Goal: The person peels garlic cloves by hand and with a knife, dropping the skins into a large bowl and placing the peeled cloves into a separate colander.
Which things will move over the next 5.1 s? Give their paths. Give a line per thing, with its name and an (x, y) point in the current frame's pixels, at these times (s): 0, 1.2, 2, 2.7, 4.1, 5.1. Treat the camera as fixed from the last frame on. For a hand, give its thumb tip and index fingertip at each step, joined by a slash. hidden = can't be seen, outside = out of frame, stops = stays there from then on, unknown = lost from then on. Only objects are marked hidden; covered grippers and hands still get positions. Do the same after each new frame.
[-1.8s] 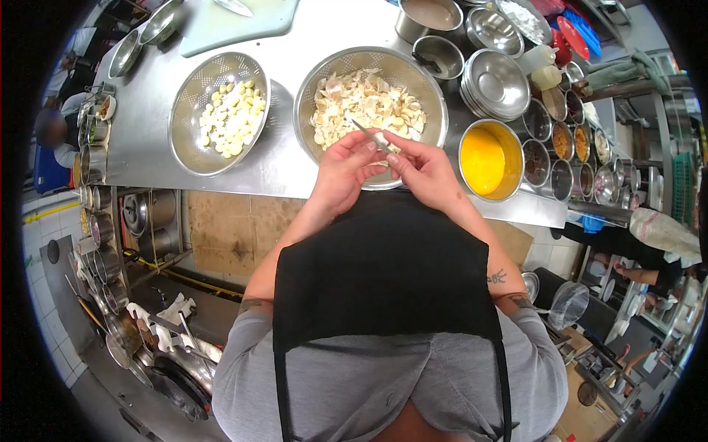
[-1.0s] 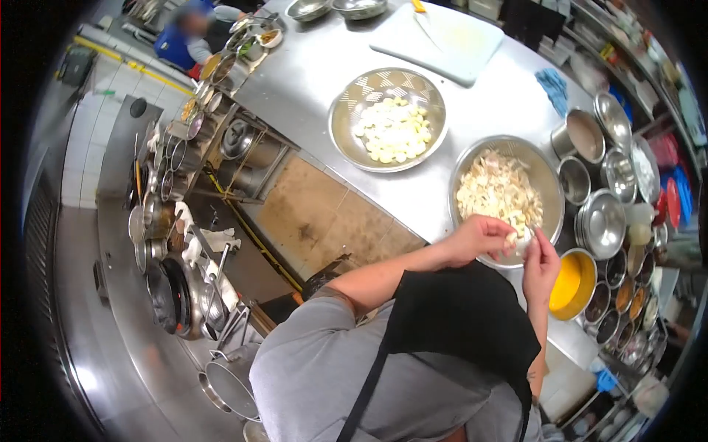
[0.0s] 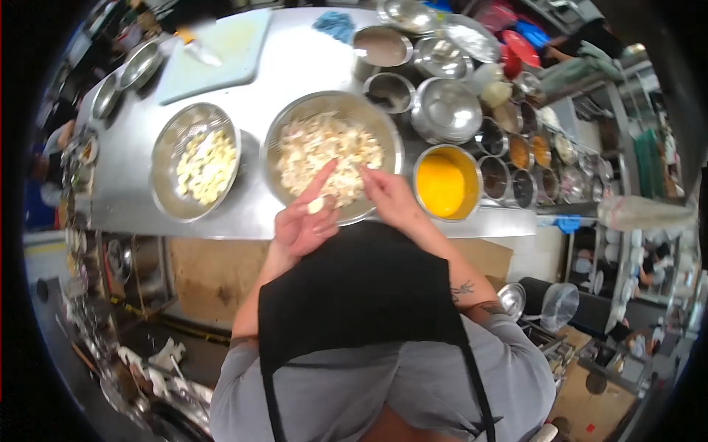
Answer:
small paring knife: hidden (338, 193) (337, 186) (355, 174) (387, 163) (351, 176)
left hand: (305, 210)/(333, 166) (333, 196)/(337, 184) (338, 199)/(338, 182) (335, 193)/(334, 176) (361, 170)/(364, 164) (355, 183)/(360, 186)
right hand: (364, 181)/(359, 166) (352, 204)/(344, 183) (355, 198)/(347, 182) (359, 185)/(349, 174) (392, 171)/(383, 160) (363, 190)/(358, 174)

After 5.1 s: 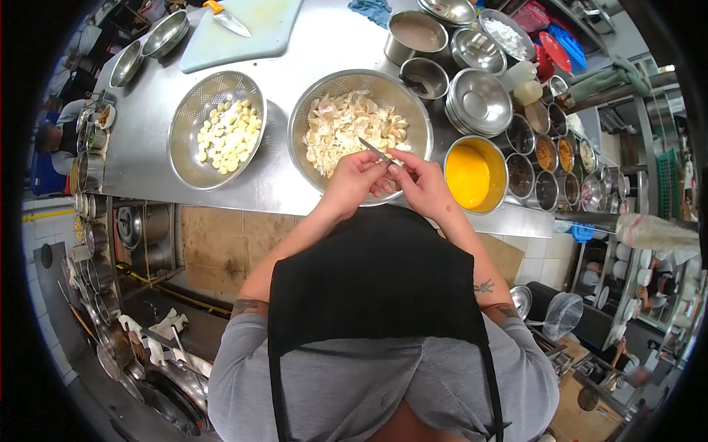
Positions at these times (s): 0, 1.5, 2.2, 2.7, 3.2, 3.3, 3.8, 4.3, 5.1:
small paring knife: (383, 156) (394, 147) (372, 163) (373, 164) (370, 165) (375, 163) (370, 161) (374, 159) (386, 154)
garlic clove: (384, 164) (365, 160) (365, 157) (364, 154) (363, 159) (365, 160) (364, 164) (366, 160) (370, 160)
left hand: (386, 163)/(391, 167) (363, 167)/(366, 152) (367, 167)/(369, 151) (366, 166)/(367, 153) (366, 170)/(367, 158) (366, 168)/(367, 156) (365, 168)/(369, 152) (364, 166)/(367, 153) (370, 166)/(365, 155)
right hand: (394, 171)/(389, 155) (388, 167)/(383, 147) (381, 173)/(374, 157) (379, 175)/(372, 159) (381, 177)/(372, 162) (383, 174)/(374, 161) (381, 173)/(371, 164) (383, 171)/(376, 161) (387, 168)/(384, 144)

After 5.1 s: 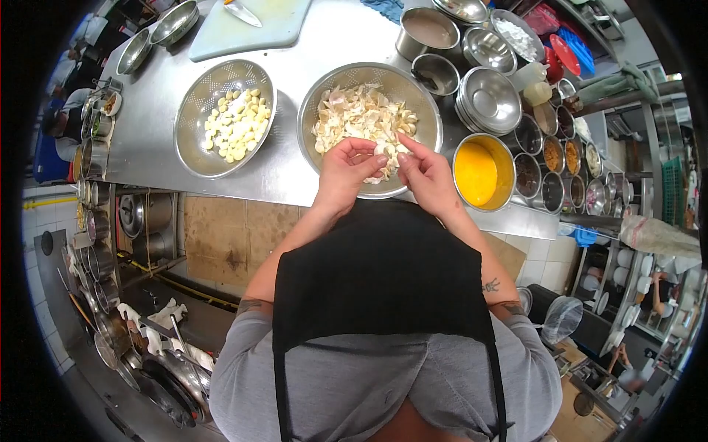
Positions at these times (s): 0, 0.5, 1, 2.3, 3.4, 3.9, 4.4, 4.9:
small paring knife: (397, 146) (384, 147) (390, 144) (423, 162) (414, 144) (380, 160) (376, 163) (387, 146)
garlic clove: hidden hidden hidden hidden (398, 143) (387, 159) (384, 168) (388, 159)
left hand: (381, 158)/(376, 146) (384, 162)/(379, 146) (383, 164)/(383, 147) (391, 143)/(394, 140) (396, 153)/(399, 144) (384, 168)/(387, 171) (385, 177)/(388, 181) (383, 166)/(387, 159)
right hand: (398, 160)/(396, 137) (394, 163)/(386, 152) (402, 157)/(390, 155) (425, 150)/(416, 156) (414, 154)/(410, 140) (397, 172)/(392, 154) (392, 175)/(389, 167) (400, 160)/(398, 164)

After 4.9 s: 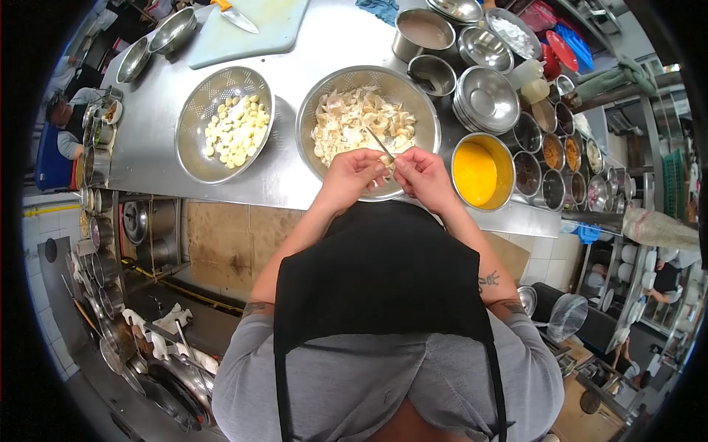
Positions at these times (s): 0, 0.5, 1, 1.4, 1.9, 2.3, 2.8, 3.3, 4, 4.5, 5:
small paring knife: (384, 148) hidden hidden hidden hidden (393, 149) (390, 147) (387, 146) (381, 152) (393, 145) (407, 132)
garlic clove: (386, 161) (385, 163) (384, 164) (376, 157) (379, 152) (381, 147) (384, 151) (382, 151) (385, 151) (385, 150) (368, 143)
left hand: (381, 169)/(385, 161) (379, 170)/(383, 161) (379, 169)/(381, 156) (376, 163)/(371, 152) (383, 165)/(375, 155) (379, 156)/(371, 144) (382, 160)/(377, 147) (380, 158)/(380, 147) (380, 160)/(377, 150) (379, 155)/(382, 142) (357, 144)/(364, 132)
right hand: (397, 162)/(396, 166) (397, 160)/(395, 164) (399, 156)/(395, 154) (391, 171)/(386, 154) (394, 162)/(387, 156) (402, 162)/(389, 148) (403, 163)/(391, 153) (399, 161)/(390, 151) (395, 170)/(391, 140) (402, 159)/(392, 148) (417, 145)/(402, 144)

